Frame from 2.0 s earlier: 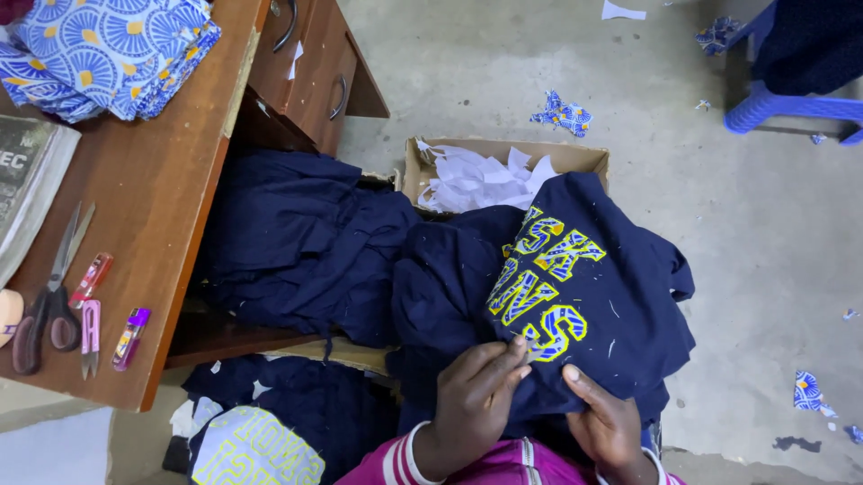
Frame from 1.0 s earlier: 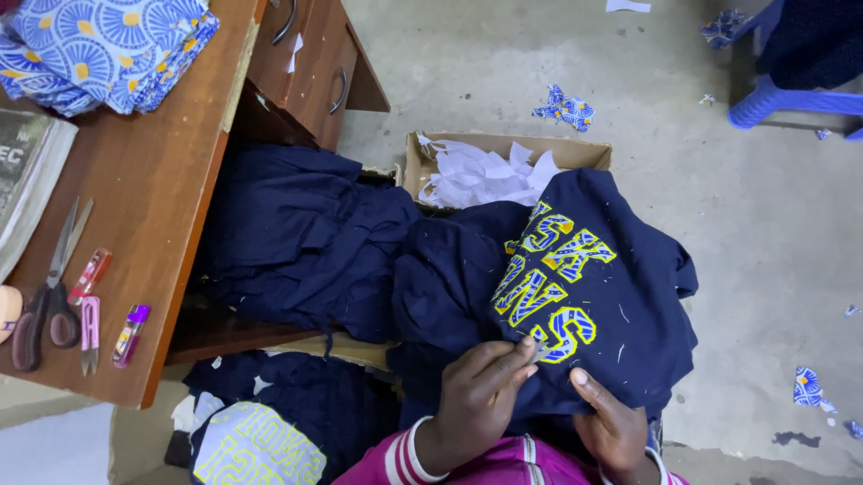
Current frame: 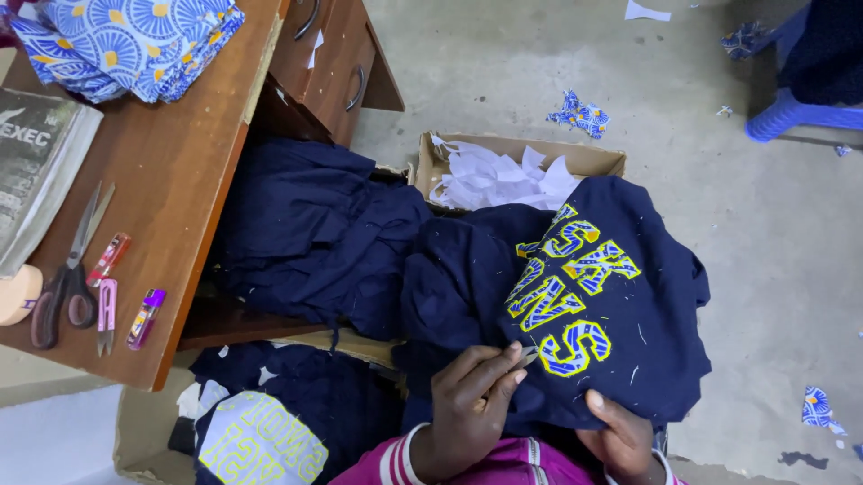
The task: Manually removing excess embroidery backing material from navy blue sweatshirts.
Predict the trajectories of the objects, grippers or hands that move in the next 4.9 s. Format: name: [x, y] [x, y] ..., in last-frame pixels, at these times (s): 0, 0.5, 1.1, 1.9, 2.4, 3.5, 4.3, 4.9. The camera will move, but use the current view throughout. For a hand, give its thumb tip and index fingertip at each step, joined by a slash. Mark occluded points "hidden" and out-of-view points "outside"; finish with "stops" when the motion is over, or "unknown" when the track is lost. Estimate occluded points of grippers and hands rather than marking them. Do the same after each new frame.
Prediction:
navy sweatshirt with ISK LIONS lettering: [600, 299] [601, 300] [601, 302] [603, 317] [611, 323] [619, 334] stops
small metal thread snips: [520, 358] [524, 359] [526, 357] [583, 430] [559, 358] [593, 362] stops
left hand: [519, 368]/[521, 346] [525, 367]/[525, 346] [527, 366]/[527, 349] [583, 437]/[603, 434] [565, 371]/[570, 323] [589, 370]/[601, 350] stops
right hand: [591, 387]/[583, 336] [591, 391]/[590, 338] [597, 391]/[584, 336] [738, 360]/[753, 340] [607, 361]/[603, 320] [628, 370]/[632, 340] [629, 372]/[634, 349] [627, 373]/[631, 349]

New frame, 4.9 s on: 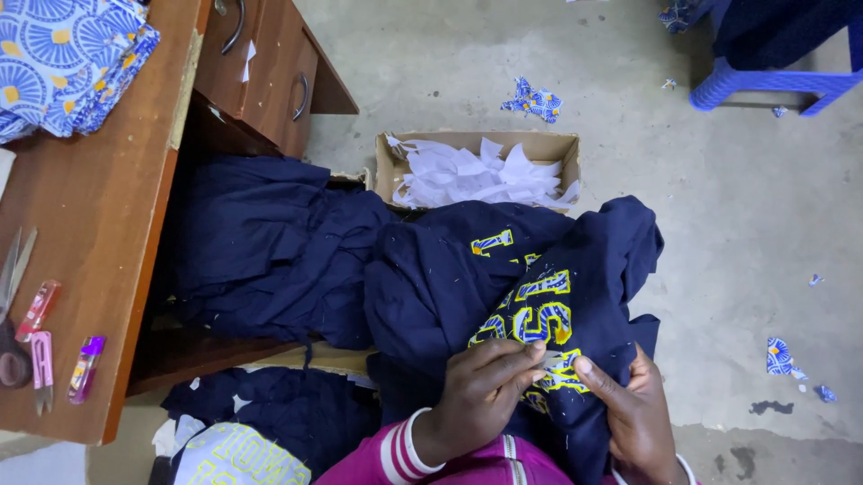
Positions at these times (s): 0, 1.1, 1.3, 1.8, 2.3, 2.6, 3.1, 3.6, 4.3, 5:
navy sweatshirt with ISK LIONS lettering: [568, 325] [594, 329] [599, 333] stops
small metal thread snips: [542, 360] [581, 395] [580, 390] [545, 361] [547, 365] [552, 365] [552, 364] [552, 366] [530, 363] [530, 361]
left hand: [541, 369]/[542, 348] [575, 408]/[592, 386] [572, 403]/[586, 384] [540, 366]/[543, 340] [550, 373]/[551, 345] [550, 373]/[548, 343] [554, 375]/[551, 345] [548, 369]/[556, 348] [529, 371]/[525, 344] [523, 367]/[529, 346]
right hand: [578, 362]/[581, 336] [669, 367]/[593, 326] [600, 368]/[588, 328] [614, 390]/[582, 336] [604, 375]/[591, 334] [602, 370]/[591, 341] [605, 371]/[597, 339] [607, 380]/[602, 351] [634, 360]/[588, 348] [636, 371]/[591, 356]

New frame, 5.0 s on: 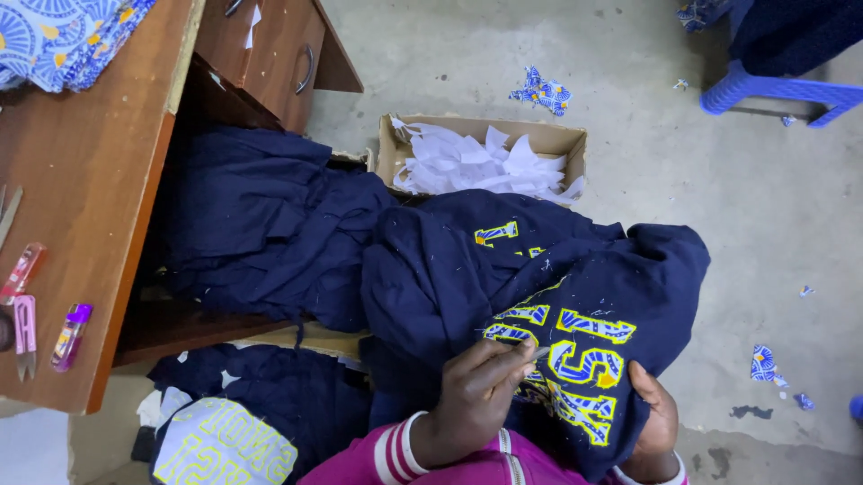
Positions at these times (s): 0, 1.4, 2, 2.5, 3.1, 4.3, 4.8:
small metal thread snips: [531, 357] [540, 362] [542, 364] [549, 371] [547, 370] [544, 355] [544, 359]
left hand: [524, 363]/[533, 342] [545, 376]/[537, 348] [539, 376]/[540, 351] [544, 382]/[549, 355] [539, 380]/[545, 352] [531, 360]/[551, 355] [539, 366]/[547, 351]
right hand: [633, 371]/[587, 354] [650, 368]/[595, 336] [650, 372]/[605, 338] [645, 372]/[614, 320] [634, 374]/[596, 336] [614, 354]/[565, 337] [623, 374]/[595, 351]

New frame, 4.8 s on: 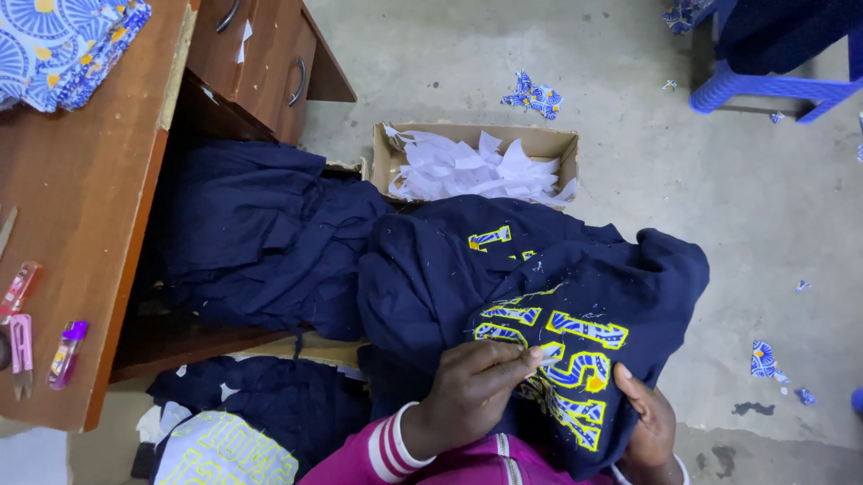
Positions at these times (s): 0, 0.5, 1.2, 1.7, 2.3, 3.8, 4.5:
small metal thread snips: [535, 360] [547, 370] [548, 346] [555, 349] [561, 346] [585, 366] [581, 366]
left hand: [531, 366]/[537, 351] [538, 377]/[546, 353] [534, 352]/[546, 330] [538, 352]/[557, 339] [552, 352]/[567, 329] [574, 376]/[581, 347] [574, 373]/[578, 344]
right hand: [617, 372]/[589, 351] [606, 367]/[587, 327] [578, 361]/[570, 324] [580, 367]/[575, 336] [580, 367]/[580, 335] [633, 347]/[605, 323] [624, 339]/[603, 315]

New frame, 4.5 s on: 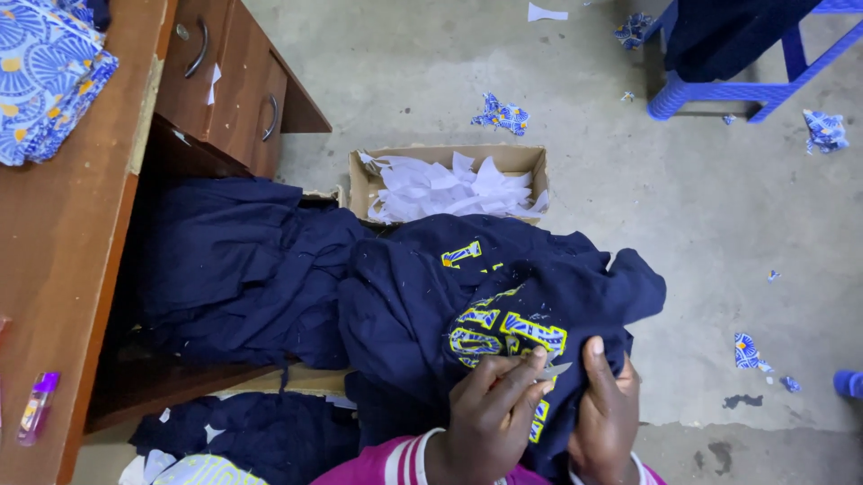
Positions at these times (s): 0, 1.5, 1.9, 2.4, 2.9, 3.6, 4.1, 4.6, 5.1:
navy sweatshirt with ISK LIONS lettering: [556, 338] [549, 336] [549, 341] [540, 336] [542, 350] [571, 356] [571, 357] [563, 356] [566, 347]
small metal thread snips: [546, 370] [526, 366] [518, 364] [452, 318] [457, 399] [491, 382] [492, 383] [486, 381] [484, 388]
left hand: [542, 378]/[541, 349] [527, 376]/[514, 343] [512, 370]/[515, 351] [460, 332]/[459, 305] [486, 394]/[486, 362] [491, 395]/[492, 375] [488, 400]/[491, 379] [488, 395]/[482, 362] [490, 402]/[477, 372]
right hand: [588, 341]/[569, 320] [589, 354]/[591, 321] [579, 349]/[572, 339] [509, 409]/[512, 367] [555, 397]/[518, 345] [571, 405]/[541, 349] [571, 403]/[540, 345] [553, 414]/[518, 356] [557, 404]/[528, 358]

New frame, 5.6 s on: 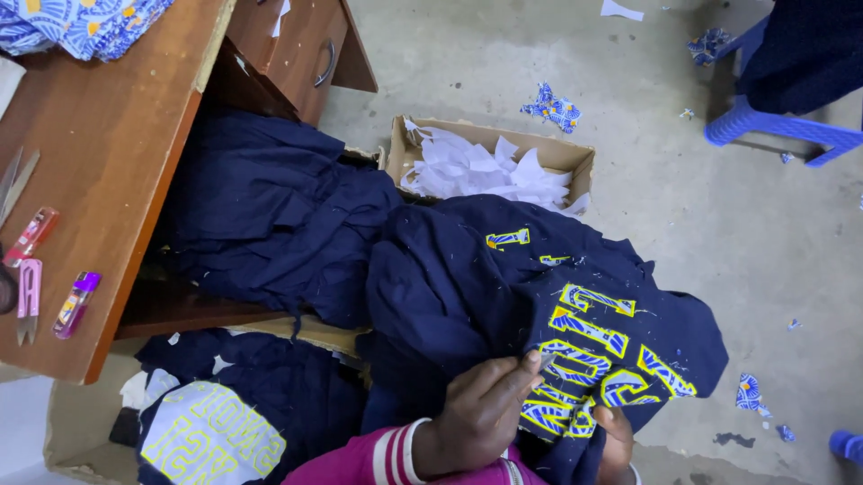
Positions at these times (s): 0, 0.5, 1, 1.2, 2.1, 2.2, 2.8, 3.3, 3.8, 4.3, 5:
navy sweatshirt with ISK LIONS lettering: [612, 345] [615, 347] [617, 347] [616, 347] [616, 348] [618, 347] [621, 357] [610, 356] [600, 356] stops
small metal thread snips: [533, 368] [527, 363] [529, 362] [534, 365] [535, 362] [532, 363] [543, 366] [530, 351] [534, 361] [572, 418] [548, 355]
left hand: [532, 376]/[534, 354] [527, 374]/[528, 351] [529, 379]/[522, 349] [529, 380]/[525, 350] [529, 378]/[529, 350] [524, 373]/[529, 349] [537, 380]/[538, 349] [529, 364]/[528, 334] [524, 372]/[534, 351] [567, 425]/[592, 412] [537, 369]/[551, 341]
right hand: [599, 404]/[556, 353] [601, 410]/[575, 348] [610, 409]/[587, 351] [608, 412]/[579, 351] [604, 411]/[584, 351] [604, 411]/[585, 349] [600, 451]/[588, 380] unknown

